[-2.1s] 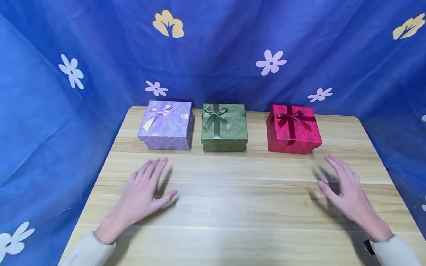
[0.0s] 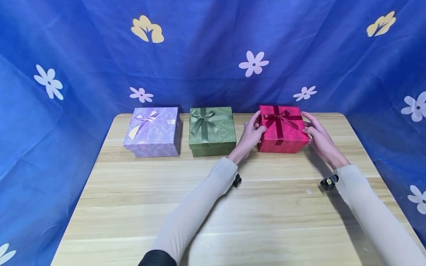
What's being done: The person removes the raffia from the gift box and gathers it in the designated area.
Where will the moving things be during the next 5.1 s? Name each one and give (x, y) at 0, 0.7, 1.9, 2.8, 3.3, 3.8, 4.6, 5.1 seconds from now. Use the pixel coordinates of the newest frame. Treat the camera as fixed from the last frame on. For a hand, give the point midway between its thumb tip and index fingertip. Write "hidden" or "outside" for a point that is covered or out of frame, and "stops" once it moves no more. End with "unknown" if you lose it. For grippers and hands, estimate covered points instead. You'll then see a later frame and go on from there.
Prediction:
red gift box lid: (284, 125) (284, 123) (296, 126) (313, 148) (298, 170) (287, 171) stops
left hand: (252, 119) (253, 114) (261, 127) (266, 139) (266, 168) (259, 173) (257, 175) (255, 161)
right hand: (293, 120) (292, 117) (308, 131) (323, 150) (315, 168) (300, 173) (297, 172) (300, 158)

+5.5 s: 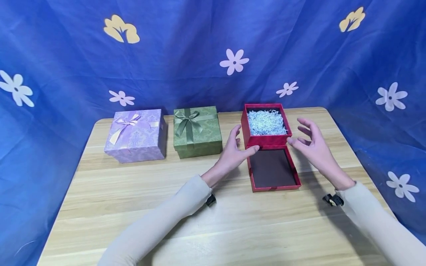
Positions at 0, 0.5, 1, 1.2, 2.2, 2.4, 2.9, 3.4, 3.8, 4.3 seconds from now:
clump of light blue raffia: (266, 123) (266, 123) (259, 120) (258, 120) (256, 119) (258, 119) (260, 118) (266, 112) (281, 101) (307, 99)
left hand: (238, 135) (242, 124) (243, 120) (243, 119) (241, 119) (239, 120) (239, 122) (239, 123) (240, 121) (242, 121)
right hand: (285, 127) (255, 114) (247, 119) (245, 122) (240, 123) (243, 121) (246, 117) (258, 102) (274, 89) (304, 86)

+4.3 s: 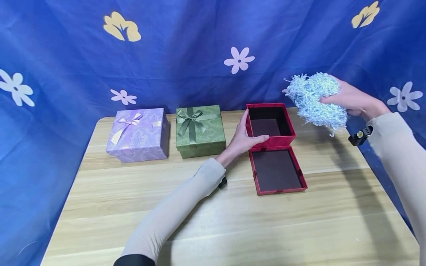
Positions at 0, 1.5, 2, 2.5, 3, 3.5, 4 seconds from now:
clump of light blue raffia: (315, 100) (310, 117) stops
left hand: (246, 121) (246, 122) (243, 118) (239, 114) (217, 110) (189, 112) (166, 115)
right hand: (312, 85) (301, 105) (308, 102) (306, 107) (284, 113) (258, 115) (231, 119)

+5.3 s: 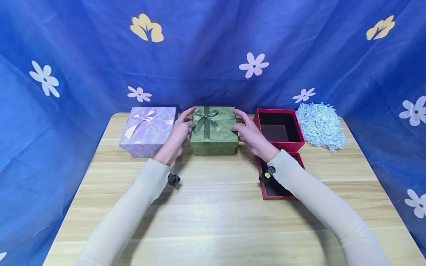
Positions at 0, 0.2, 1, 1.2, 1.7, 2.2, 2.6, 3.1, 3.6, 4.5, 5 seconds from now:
green gift box lid: (214, 125) (215, 125) (216, 117) (216, 119) (216, 126) (217, 134) (217, 154) (218, 168) (216, 173) stops
left hand: (182, 116) (183, 116) (180, 113) (183, 119) (179, 127) (178, 140) (175, 146) (180, 168) (181, 177) (181, 174) (183, 143)
right hand: (221, 119) (222, 118) (228, 111) (228, 118) (231, 125) (236, 136) (239, 147) (233, 168) (228, 176) (225, 169) (218, 127)

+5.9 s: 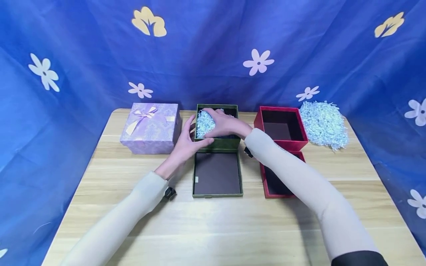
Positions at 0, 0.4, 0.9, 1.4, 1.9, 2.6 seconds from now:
clump of light blue raffia: (207, 123) (205, 124) (205, 124) (209, 123) (217, 114) (251, 97)
right hand: (191, 122) (190, 123) (190, 123) (194, 116) (204, 96) (243, 73)

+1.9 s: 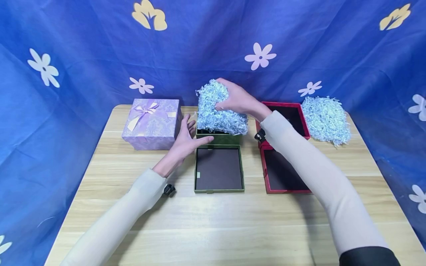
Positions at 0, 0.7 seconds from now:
clump of light blue raffia: (218, 110) (253, 92)
right hand: (205, 92) (245, 68)

